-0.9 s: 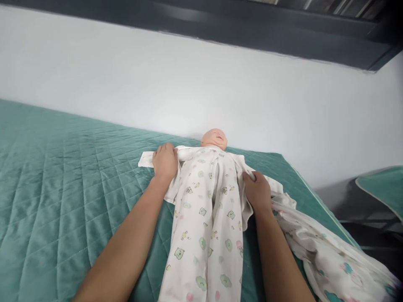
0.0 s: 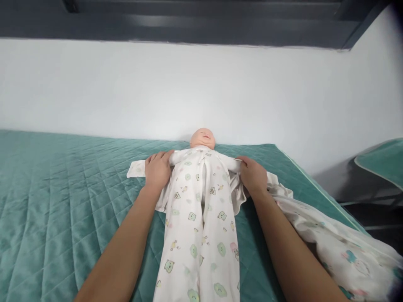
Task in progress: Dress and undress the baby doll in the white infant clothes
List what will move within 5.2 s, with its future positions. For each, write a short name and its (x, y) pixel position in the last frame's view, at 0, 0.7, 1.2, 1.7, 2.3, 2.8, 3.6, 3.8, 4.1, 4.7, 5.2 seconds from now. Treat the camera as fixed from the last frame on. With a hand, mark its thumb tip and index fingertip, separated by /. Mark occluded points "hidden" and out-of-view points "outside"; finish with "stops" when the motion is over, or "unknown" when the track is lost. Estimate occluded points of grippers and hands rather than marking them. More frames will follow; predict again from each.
baby doll in patterned pajamas: (201, 189) (200, 190) (199, 190) (213, 189) (209, 196) (207, 192) (202, 192) (204, 194) (201, 198) (195, 196) (191, 198)
white infant shirt: (237, 186) (165, 186) (165, 187) (172, 181) (172, 187) (170, 195) (236, 187) stops
left hand: (167, 158)/(173, 151) (164, 156)/(166, 153) (162, 155)/(164, 150) (153, 155)/(158, 151) (165, 165)/(171, 152) (176, 162)/(175, 151) (213, 158)/(216, 154) (232, 165)/(233, 164) (231, 168)/(233, 164) (222, 156)/(226, 152) (222, 162)/(226, 155)
right hand: (243, 162)/(235, 158) (189, 156)/(186, 148) (170, 164)/(170, 160) (185, 151)/(182, 146) (178, 155)/(175, 148) (232, 164)/(231, 156) (245, 167)/(243, 161) (247, 167)/(248, 162) (246, 167)/(248, 163) (254, 164)/(254, 164) (258, 162)/(262, 160)

